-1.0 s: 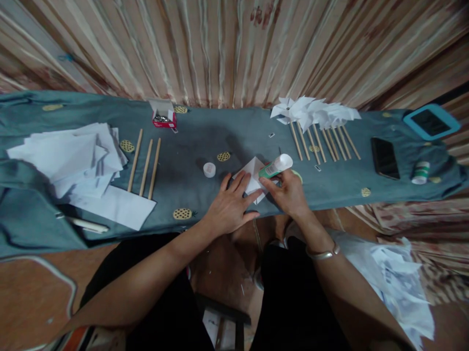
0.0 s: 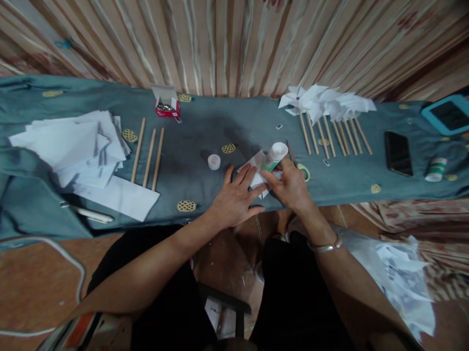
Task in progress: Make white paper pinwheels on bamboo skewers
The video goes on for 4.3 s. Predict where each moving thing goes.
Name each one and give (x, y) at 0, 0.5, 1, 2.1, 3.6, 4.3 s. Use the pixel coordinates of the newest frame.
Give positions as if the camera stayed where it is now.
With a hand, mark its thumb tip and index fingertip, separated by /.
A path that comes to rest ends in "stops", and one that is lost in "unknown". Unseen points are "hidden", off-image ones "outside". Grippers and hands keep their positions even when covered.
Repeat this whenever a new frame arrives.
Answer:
green and white glue stick: (272, 159) (275, 158) (283, 159) (274, 162) (273, 160) (303, 152)
right hand: (262, 171)/(267, 162) (264, 171)/(267, 163) (266, 171)/(272, 163) (278, 171)/(286, 136) (265, 165)/(273, 155) (306, 147)/(306, 149)

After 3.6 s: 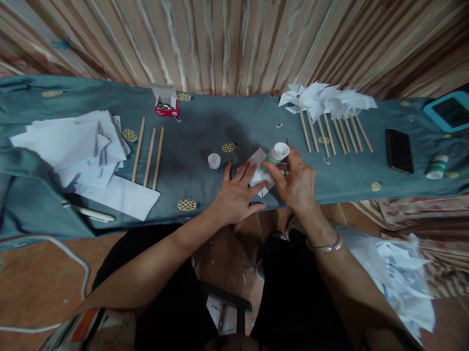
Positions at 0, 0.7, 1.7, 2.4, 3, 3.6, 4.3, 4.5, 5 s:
green and white glue stick: (273, 159) (303, 150) (294, 165) (288, 170) (273, 175) (213, 152) (216, 155) stops
white glue stick cap: (214, 161) (214, 161) (234, 160) (254, 171) (246, 178) (195, 159) (196, 164) stops
left hand: (262, 206)/(266, 184) (264, 206)/(269, 181) (234, 163)/(232, 152) (256, 176)/(251, 165) (250, 189)/(248, 170) (208, 161)/(204, 149) (257, 188)/(257, 187) (260, 193)/(260, 191) (260, 194)/(262, 190)
right hand: (265, 164)/(273, 154) (306, 146)/(306, 147) (306, 162)/(305, 164) (297, 167)/(300, 167) (279, 171)/(280, 171) (280, 178)/(276, 175) (276, 193)/(265, 182) (272, 197)/(268, 186) (266, 190)/(264, 190)

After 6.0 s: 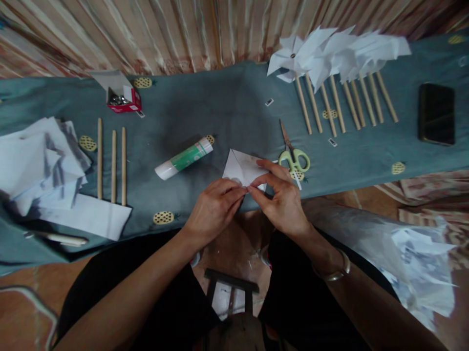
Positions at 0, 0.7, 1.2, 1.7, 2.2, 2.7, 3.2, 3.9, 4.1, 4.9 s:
white slit pinwheel paper: (245, 173) (245, 173) (245, 171) (244, 171) (246, 174) (236, 177) (236, 181) stops
left hand: (242, 197)/(249, 192) (243, 197)/(250, 193) (241, 196)/(250, 194) (241, 197)/(249, 193) (238, 194)/(243, 190) (241, 201)/(240, 188) (239, 202)/(240, 198) (238, 209)/(240, 206) (239, 210)/(242, 203) (240, 210)/(245, 205)
right hand: (251, 187)/(251, 189) (252, 188)/(251, 188) (253, 189)/(246, 182) (252, 193)/(239, 183) (268, 185)/(258, 165) (260, 193)/(250, 179) (264, 198)/(252, 183) (251, 195)/(246, 195) (249, 194)/(246, 194) (247, 191)/(245, 192)

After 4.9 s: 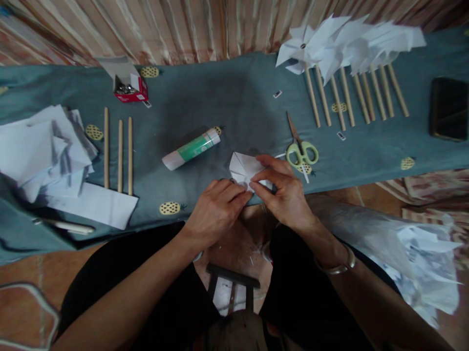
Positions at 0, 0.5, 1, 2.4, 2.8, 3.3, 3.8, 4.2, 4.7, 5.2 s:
right hand: (254, 183)/(252, 184) (254, 185)/(252, 183) (255, 185)/(251, 184) (272, 188)/(260, 174) (268, 199)/(258, 179) (265, 192)/(261, 191) (256, 184)/(253, 185) (255, 185)/(254, 183) (256, 186)/(250, 184) (260, 192)/(245, 184)

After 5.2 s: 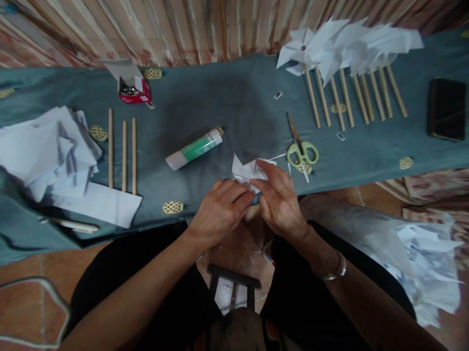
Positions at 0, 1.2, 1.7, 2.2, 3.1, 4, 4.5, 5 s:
right hand: (261, 191)/(247, 184) (280, 183)/(266, 173) (269, 196)/(261, 190) (262, 194)/(260, 194) (260, 192)/(258, 191) (261, 194)/(248, 189) (264, 193)/(250, 188) (260, 194)/(246, 186)

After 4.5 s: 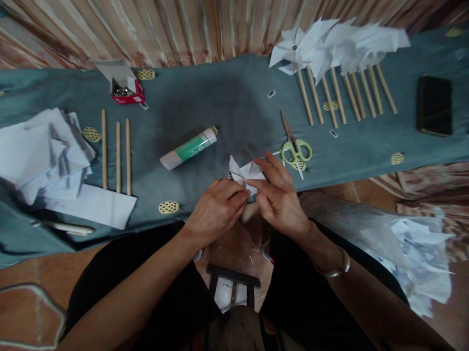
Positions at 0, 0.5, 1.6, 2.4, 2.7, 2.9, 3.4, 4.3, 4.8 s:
white slit pinwheel paper: (245, 175) (243, 176) (246, 188) (229, 190) (240, 189) (256, 191) (251, 198) (206, 180) (214, 170)
left hand: (246, 201)/(249, 197) (246, 201)/(249, 197) (229, 192)/(223, 169) (237, 195)/(233, 189) (246, 201)/(240, 189) (264, 206)/(253, 189) (250, 269)/(237, 229) (196, 188)/(198, 180) (221, 178)/(216, 171)
right hand: (260, 190)/(245, 186) (255, 192)/(241, 184) (262, 182)/(267, 154) (250, 201)/(260, 156) (262, 185)/(270, 151) (278, 189)/(277, 155) (267, 210)/(272, 172) (212, 185)/(224, 158) (214, 178)/(226, 153)

